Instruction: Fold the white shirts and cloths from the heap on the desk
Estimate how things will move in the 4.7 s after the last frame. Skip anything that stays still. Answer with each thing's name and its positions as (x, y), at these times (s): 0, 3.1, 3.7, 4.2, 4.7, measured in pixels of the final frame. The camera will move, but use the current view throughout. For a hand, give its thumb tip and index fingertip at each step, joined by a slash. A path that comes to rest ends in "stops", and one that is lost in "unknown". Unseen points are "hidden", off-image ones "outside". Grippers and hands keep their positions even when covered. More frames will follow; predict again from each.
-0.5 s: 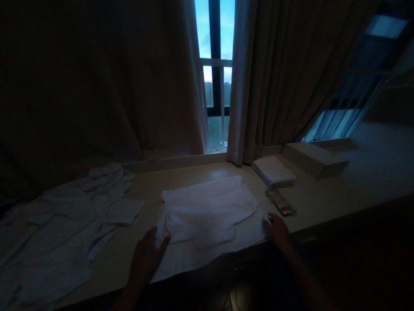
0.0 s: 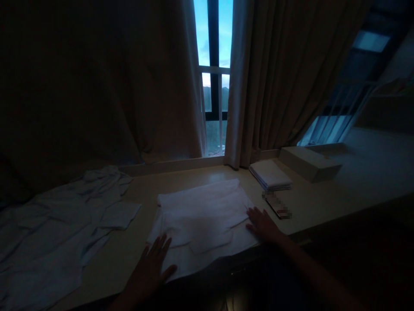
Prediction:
partly folded white shirt: (202, 225) (205, 239) (204, 238) stops
left hand: (172, 266)/(172, 240) (143, 270)/(150, 258) (143, 281)/(161, 267) (145, 279)/(164, 267) (152, 289)/(162, 263)

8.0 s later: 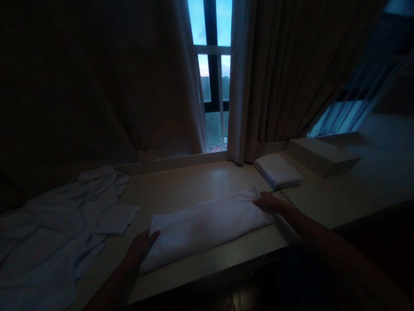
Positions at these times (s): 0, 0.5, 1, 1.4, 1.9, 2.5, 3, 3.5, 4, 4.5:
right hand: (255, 202)/(257, 201) (253, 193)/(254, 199) unknown

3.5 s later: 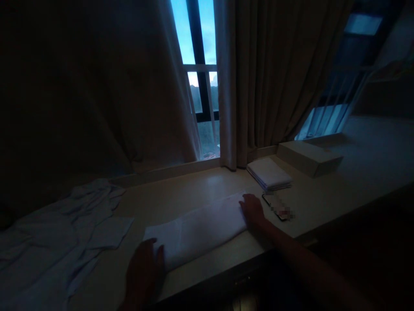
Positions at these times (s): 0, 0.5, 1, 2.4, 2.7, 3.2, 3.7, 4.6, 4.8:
left hand: (166, 248)/(162, 241) (206, 242)/(201, 226) (167, 244)/(158, 233) (175, 231)/(164, 222) (174, 233)/(162, 223) (173, 231)/(157, 225) (216, 237)/(211, 220) (147, 260)/(131, 262) (143, 265)/(131, 272)
right hand: (239, 204)/(240, 199) (205, 232)/(206, 217) unknown

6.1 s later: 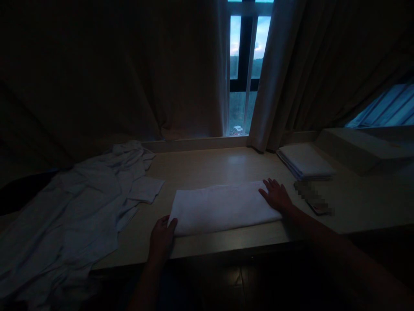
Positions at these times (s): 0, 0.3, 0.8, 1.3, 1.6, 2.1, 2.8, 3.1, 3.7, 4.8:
left hand: (175, 218)/(170, 216) (174, 218)/(169, 216) (196, 225)/(191, 210) (202, 217)/(191, 205) (202, 203)/(190, 193) (201, 201)/(186, 193) (240, 225)/(241, 206) (241, 225)/(244, 208) (240, 226)/(243, 209) (251, 235)/(254, 216)

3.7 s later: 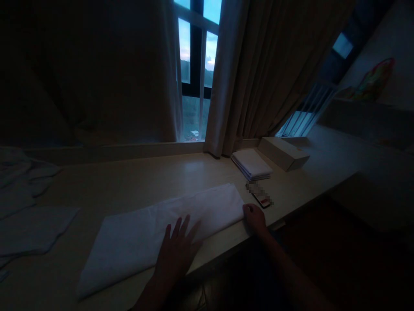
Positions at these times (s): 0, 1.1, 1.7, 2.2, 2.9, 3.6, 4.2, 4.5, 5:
left hand: (198, 243)/(201, 222) (211, 249)/(212, 228) (219, 258)/(221, 233) (209, 247)/(209, 226) (201, 240)/(198, 220) stops
right hand: (245, 205)/(244, 206) (245, 205)/(247, 201) (239, 218)/(243, 209) (246, 214)/(245, 207) (245, 213)/(247, 213) (246, 209)/(245, 209) (243, 206)/(244, 203) (244, 206)/(246, 202) (245, 202)/(244, 205)

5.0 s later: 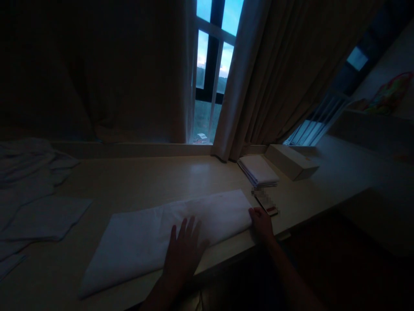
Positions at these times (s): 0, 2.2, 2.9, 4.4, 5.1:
left hand: (205, 241)/(202, 223) (115, 220)/(107, 228) (200, 242)/(198, 219) (143, 227)/(128, 217) (161, 238)/(156, 219)
right hand: (252, 208)/(250, 211) (236, 187)/(238, 190) (205, 212)/(203, 199) unknown

